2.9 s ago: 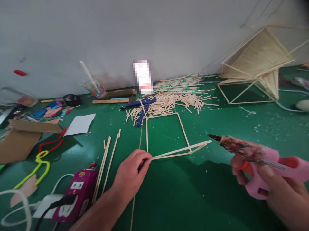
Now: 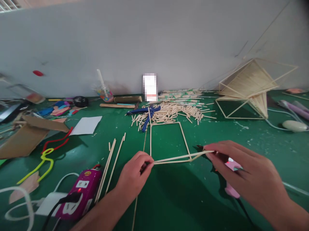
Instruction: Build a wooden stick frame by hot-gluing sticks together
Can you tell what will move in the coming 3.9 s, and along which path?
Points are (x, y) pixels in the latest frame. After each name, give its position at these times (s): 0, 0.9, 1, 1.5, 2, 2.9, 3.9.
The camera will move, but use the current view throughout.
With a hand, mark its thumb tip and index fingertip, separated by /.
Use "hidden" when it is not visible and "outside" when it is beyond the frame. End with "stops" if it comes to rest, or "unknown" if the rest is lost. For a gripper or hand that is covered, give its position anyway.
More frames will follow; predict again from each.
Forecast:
long wooden stick: (183, 157) (176, 172) (183, 173) (182, 158) (179, 156) (179, 156) (181, 154)
left hand: (151, 164)/(153, 164) (158, 182)/(170, 174) (158, 184)/(171, 175) (152, 172)/(159, 170) (151, 164)/(155, 163) stops
right hand: (213, 155)/(206, 152) (190, 181)/(186, 170) (190, 173)/(187, 164) (209, 143)/(207, 145) (203, 149)/(201, 153) (209, 151)/(199, 150) (212, 153)/(203, 149)

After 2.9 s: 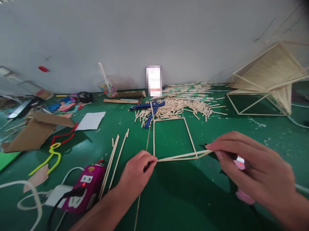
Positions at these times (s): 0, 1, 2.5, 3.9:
right hand: (221, 152)/(209, 151) (225, 155)/(214, 151) (219, 152)/(214, 153) (221, 154)/(216, 153)

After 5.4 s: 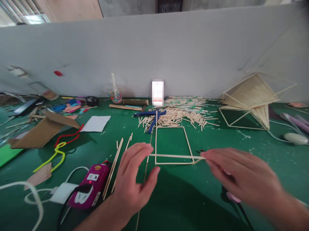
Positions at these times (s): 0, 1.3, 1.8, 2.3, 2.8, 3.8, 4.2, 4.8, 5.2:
long wooden stick: (178, 157) (179, 168) (182, 168) (183, 167) (183, 166) (178, 168) (176, 169) (174, 174) (175, 177)
blue cutting pliers: (154, 116) (154, 116) (154, 116) (154, 116) (154, 116) (167, 170) (165, 166) (165, 173) (165, 175)
left hand: (154, 166)/(156, 151) (175, 146)/(176, 147) (151, 118)/(151, 115) (154, 115)/(152, 110) (150, 116)/(148, 112) (150, 164)/(158, 145) (145, 164)/(155, 146) (147, 171)/(156, 162) (146, 174)/(153, 169)
right hand: (209, 163)/(199, 158) (175, 146)/(172, 169) (176, 148)/(174, 173) (175, 148)/(175, 172) (176, 148)/(176, 173) (183, 156)/(195, 181) (175, 169)/(188, 186) (174, 178)/(183, 189) (176, 178)/(185, 192)

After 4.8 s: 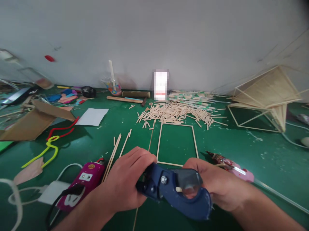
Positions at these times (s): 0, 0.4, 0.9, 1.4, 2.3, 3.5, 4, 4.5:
long wooden stick: (180, 189) (181, 192) (178, 183) (192, 174) (189, 158) (182, 148) (126, 117) (157, 137)
blue cutting pliers: (167, 184) (167, 186) (166, 186) (152, 141) (141, 112) (137, 116) stops
left hand: (146, 177)/(157, 169) (145, 181)/(154, 177) (145, 178)/(148, 181) (152, 159)/(150, 144) (139, 114)/(135, 111) (157, 167)/(165, 170) (130, 147)/(141, 152) (150, 152)/(156, 148)
right hand: (180, 195)/(191, 210) (183, 195)/(194, 214) (181, 180)/(195, 208) (176, 154)/(177, 178) (208, 155)/(195, 154) (171, 162)/(166, 152) (160, 190)/(167, 206) (182, 207)/(178, 193)

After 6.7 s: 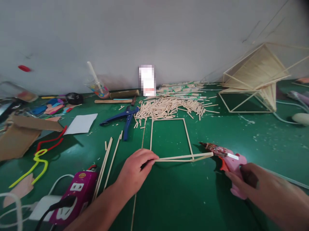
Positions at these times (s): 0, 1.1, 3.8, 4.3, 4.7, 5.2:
pink hot glue gun: (231, 162) (253, 147) hidden (273, 176) stops
right hand: (234, 180)/(240, 184) (262, 154)/(250, 156) unknown

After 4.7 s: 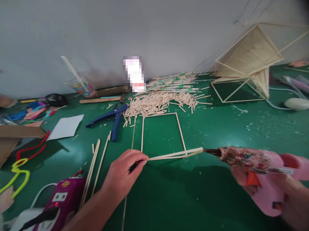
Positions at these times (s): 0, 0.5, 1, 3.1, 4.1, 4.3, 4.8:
long wooden stick: (174, 154) (174, 155) (165, 149) (172, 154) stops
right hand: (265, 172)/(258, 182) (265, 174)/(259, 185) (265, 173)/(258, 180) (266, 173)/(251, 182) unknown

